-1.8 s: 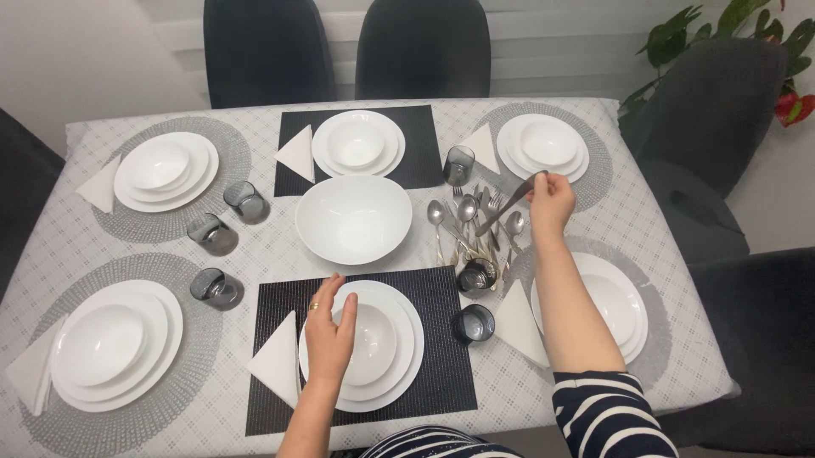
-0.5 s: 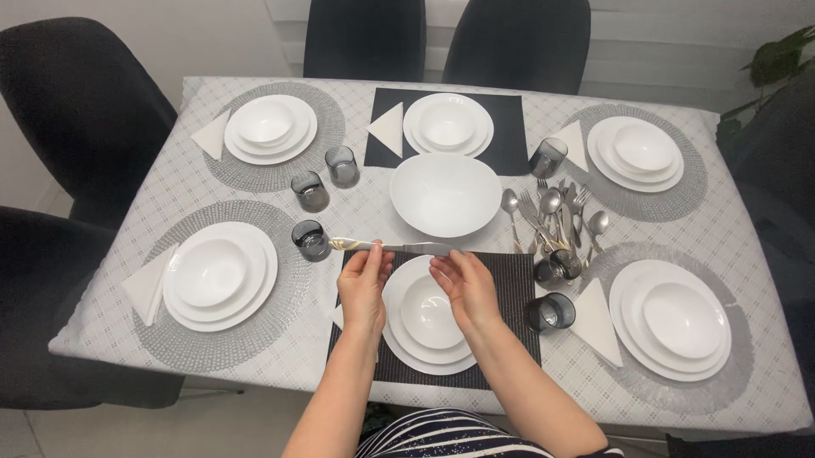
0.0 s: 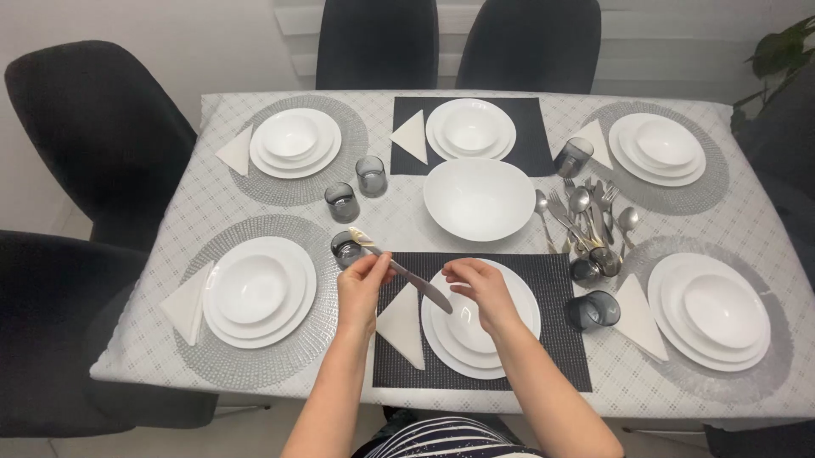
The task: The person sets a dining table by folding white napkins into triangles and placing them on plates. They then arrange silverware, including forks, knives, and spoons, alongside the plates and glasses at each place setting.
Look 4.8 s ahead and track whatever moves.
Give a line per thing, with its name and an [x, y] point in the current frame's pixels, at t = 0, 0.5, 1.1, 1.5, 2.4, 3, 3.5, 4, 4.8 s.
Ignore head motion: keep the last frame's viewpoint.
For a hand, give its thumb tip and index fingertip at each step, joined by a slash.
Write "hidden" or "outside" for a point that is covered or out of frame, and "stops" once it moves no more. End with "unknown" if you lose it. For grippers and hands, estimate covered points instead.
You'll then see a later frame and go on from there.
silver table knife: [401, 271] [392, 290] [401, 276] [396, 275] [306, 239] [236, 194] [226, 162] [235, 158] [239, 162]
left hand: [389, 256]/[388, 254] [387, 272]/[385, 270] [399, 262]/[393, 258] [392, 265]/[388, 262] [312, 226]/[312, 228] [233, 182]/[236, 186] [223, 155]/[227, 156] [234, 152]/[236, 155] [235, 157]/[241, 158]
right hand: [453, 263]/[446, 265] [385, 288]/[388, 284] [392, 273]/[395, 271] [389, 271]/[391, 269] [310, 231]/[309, 233] [280, 204]/[279, 200] [288, 207]/[284, 205] [303, 213]/[300, 213] [305, 212]/[303, 212]

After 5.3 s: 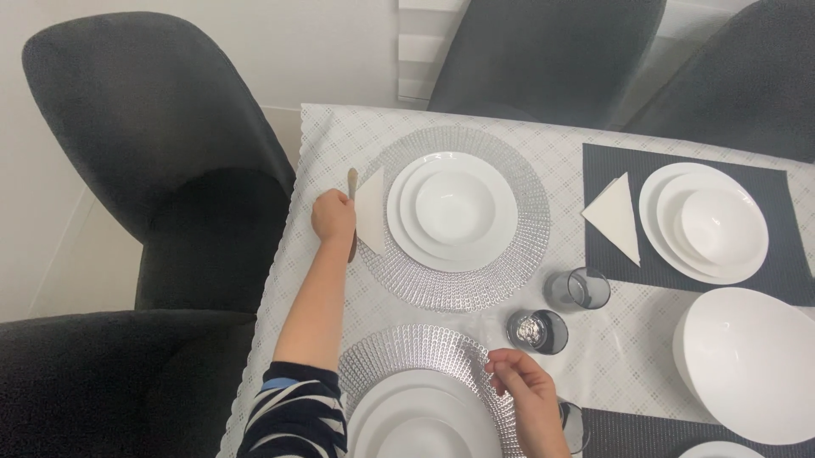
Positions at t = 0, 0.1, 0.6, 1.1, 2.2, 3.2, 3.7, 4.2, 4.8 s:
left hand: [346, 202]/[348, 206] [350, 204]/[351, 204] [444, 304]/[431, 277] [517, 432]/[501, 383] outside outside outside outside outside
right hand: [499, 363]/[490, 360] [499, 366]/[490, 361] [524, 391]/[513, 368] outside/[578, 418] outside outside outside outside outside

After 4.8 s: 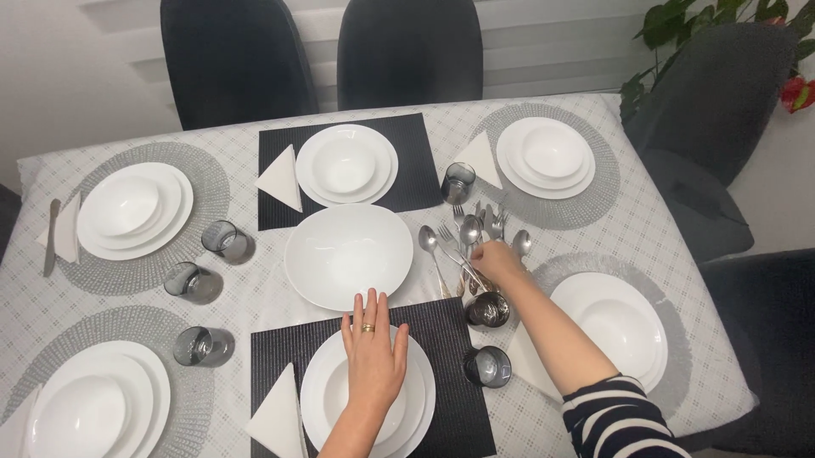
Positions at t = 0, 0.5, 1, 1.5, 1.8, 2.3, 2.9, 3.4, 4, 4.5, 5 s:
silver fork: [465, 258] [465, 258] [468, 261] [417, 263] [345, 328] [246, 390] [225, 394] [223, 360] [133, 358] [57, 307] [43, 253]
left hand: [403, 327]/[384, 296] [389, 328]/[370, 297] [374, 341]/[356, 309] [363, 354]/[352, 322] [307, 365]/[304, 339] [250, 394]/[250, 395] [238, 380]/[244, 378] [227, 365]/[232, 360] [92, 383]/[107, 371] outside outside
right hand: [469, 262]/[469, 262] [471, 261]/[476, 262] [466, 245]/[469, 250] [427, 273]/[425, 278] [357, 334]/[362, 338] [246, 400]/[247, 402] [240, 358]/[225, 341] [216, 360]/[221, 353] [118, 359]/[131, 358] [51, 304]/[58, 310] [46, 256]/[45, 258]

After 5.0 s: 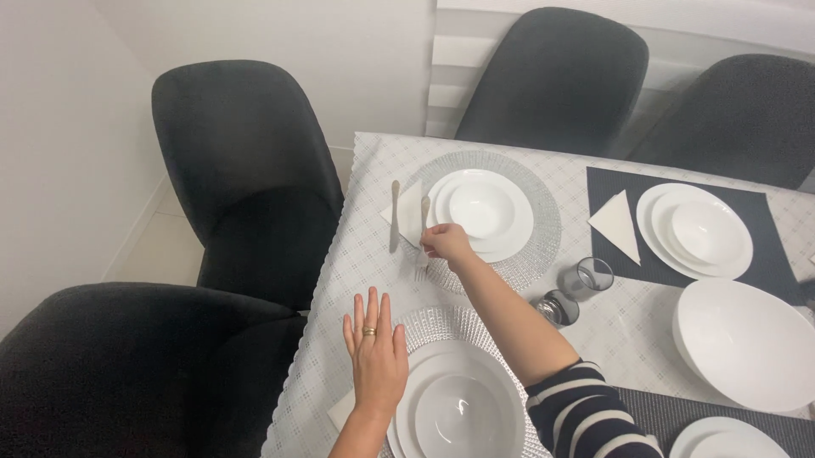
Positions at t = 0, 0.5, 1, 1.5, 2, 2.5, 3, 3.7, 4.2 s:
silver fork: [423, 237] [409, 215] stops
left hand: [400, 328]/[386, 296] [371, 321]/[358, 293] [371, 319]/[358, 293] [373, 320]/[358, 295] [375, 321]/[358, 295] [405, 323]/[393, 295] [501, 379]/[488, 339] outside/[642, 444] outside/[712, 444]
right hand: [421, 240]/[424, 242] [419, 225]/[411, 228] [417, 219]/[417, 220] [420, 217]/[415, 218] [422, 218]/[417, 221] [439, 252]/[439, 243] [528, 359]/[533, 326] outside/[722, 449] outside

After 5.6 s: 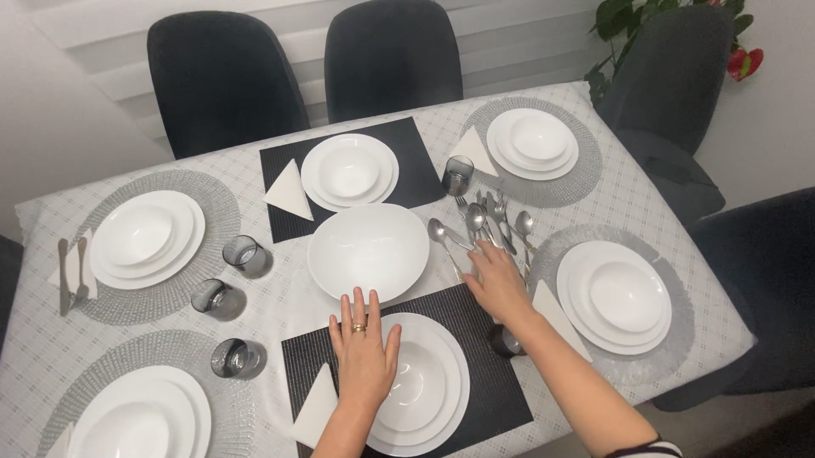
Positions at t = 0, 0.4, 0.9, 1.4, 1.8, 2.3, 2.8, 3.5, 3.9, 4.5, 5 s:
silver spoon: [446, 248] [444, 245] [444, 239] [442, 236] [407, 282] [374, 315] [313, 344] [216, 224] [205, 198] [225, 226] [226, 227]
left hand: [396, 327]/[373, 293] [400, 329]/[377, 298] [387, 331]/[364, 302] [411, 307]/[406, 292] [397, 308]/[399, 307] [351, 325]/[354, 327] [280, 331]/[283, 340] [116, 356]/[132, 338] [101, 356]/[119, 339] [104, 346]/[123, 331] [102, 348]/[120, 333]
right hand: [466, 275]/[469, 252] [455, 248]/[445, 234] [445, 247]/[448, 250] [440, 229]/[441, 233] [405, 276]/[405, 280] [385, 303]/[378, 302] [308, 354]/[311, 349] [215, 225]/[218, 228] [200, 197]/[205, 199] [230, 227]/[230, 222] [229, 227]/[236, 229]

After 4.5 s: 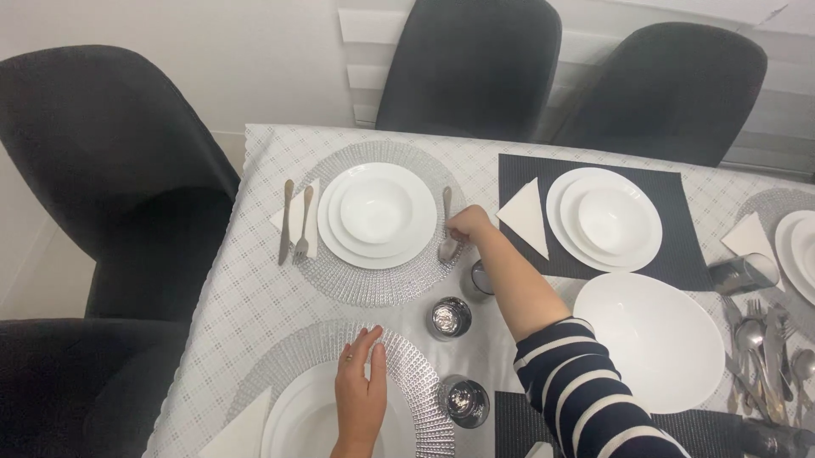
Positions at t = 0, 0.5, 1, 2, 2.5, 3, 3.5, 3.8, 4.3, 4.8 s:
left hand: [378, 349]/[384, 331] [374, 350]/[380, 331] [373, 351]/[376, 332] [521, 423]/[503, 374] outside outside outside outside outside/[712, 443] outside/[703, 436]
right hand: [449, 227]/[458, 224] [451, 227]/[456, 231] [453, 216]/[458, 225] [538, 411]/[568, 362] outside outside outside outside [778, 436]/[804, 402] [766, 397]/[775, 402]

